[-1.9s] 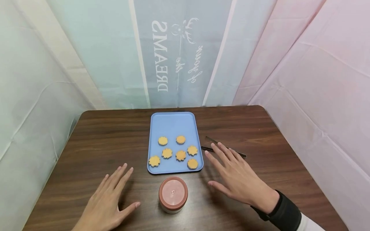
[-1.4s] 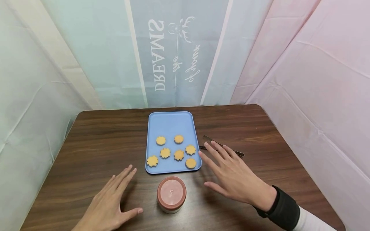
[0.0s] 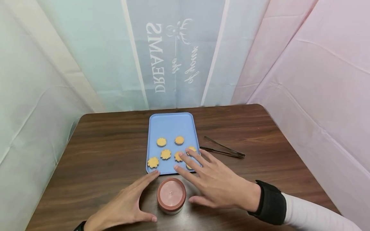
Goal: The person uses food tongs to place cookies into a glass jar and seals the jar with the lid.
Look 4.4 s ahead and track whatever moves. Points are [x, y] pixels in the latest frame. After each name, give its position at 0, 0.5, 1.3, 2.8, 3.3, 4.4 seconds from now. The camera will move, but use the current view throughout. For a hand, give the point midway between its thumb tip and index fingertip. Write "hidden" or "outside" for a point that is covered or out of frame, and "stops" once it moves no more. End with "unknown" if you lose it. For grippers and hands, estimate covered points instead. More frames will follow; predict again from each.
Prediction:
left hand: [161, 197] [168, 199] [171, 201] [178, 204] stops
right hand: [184, 186] [175, 198] [166, 212] [164, 212] [166, 211] [173, 215]

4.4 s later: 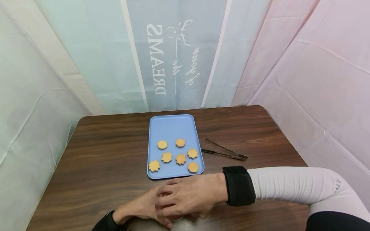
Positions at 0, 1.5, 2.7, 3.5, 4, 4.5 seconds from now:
right hand: [177, 221] [171, 217] [156, 208] [168, 216] [172, 218] [176, 220]

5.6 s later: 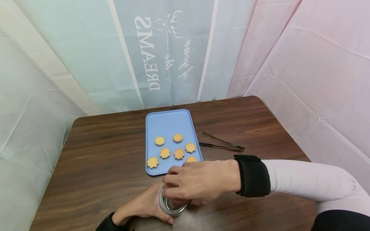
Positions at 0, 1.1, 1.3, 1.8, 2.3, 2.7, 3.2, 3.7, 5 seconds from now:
reddish-brown round jar lid: [180, 192] [205, 182] [207, 182] [210, 188] [211, 191] [212, 192] [212, 191] hidden [214, 190]
right hand: [180, 202] [208, 188] [211, 190] [214, 197] [213, 202] stops

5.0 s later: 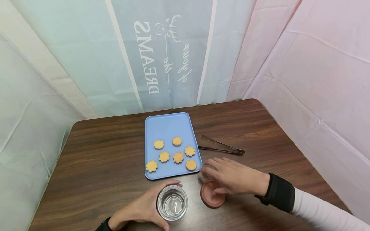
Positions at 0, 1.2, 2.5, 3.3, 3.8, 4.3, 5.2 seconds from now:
left hand: [176, 209] [161, 183] [155, 167] [157, 166] [159, 166] [157, 165] [156, 161]
right hand: [210, 184] [219, 160] [226, 151] [224, 149] [225, 150] [225, 149] [230, 146]

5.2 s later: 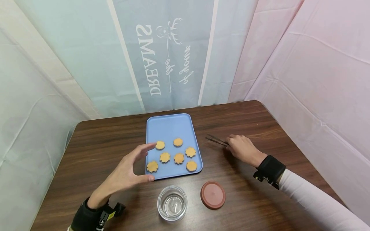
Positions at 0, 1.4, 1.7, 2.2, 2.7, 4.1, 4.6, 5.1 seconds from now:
metal food tongs: [226, 144] [211, 143] [207, 144] [196, 150] [186, 154] [179, 157] stops
left hand: [157, 161] [164, 149] [166, 149] [171, 150] [173, 153] [177, 160] [175, 161] [174, 161]
right hand: [231, 147] [216, 146] [212, 147] [203, 152] [194, 157] [187, 159] [187, 159] [184, 161]

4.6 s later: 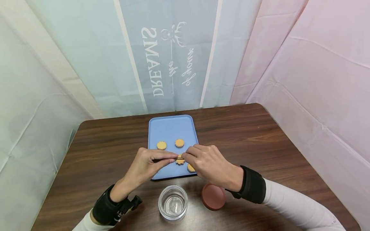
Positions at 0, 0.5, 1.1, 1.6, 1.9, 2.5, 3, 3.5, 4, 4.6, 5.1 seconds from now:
metal food tongs: [180, 158] [179, 158] [179, 159] [179, 158] [178, 158] [178, 159] [178, 160] [178, 160] [179, 160] [179, 160] [186, 150]
left hand: [177, 160] [176, 160] [174, 160] [172, 160] [172, 161] [172, 162] [172, 162] [174, 162] [175, 162] [176, 161] [159, 149]
right hand: [189, 159] [186, 161] [182, 159] [183, 159] [183, 160] [190, 165] [190, 166] [191, 166] [192, 166] [193, 166] [200, 157]

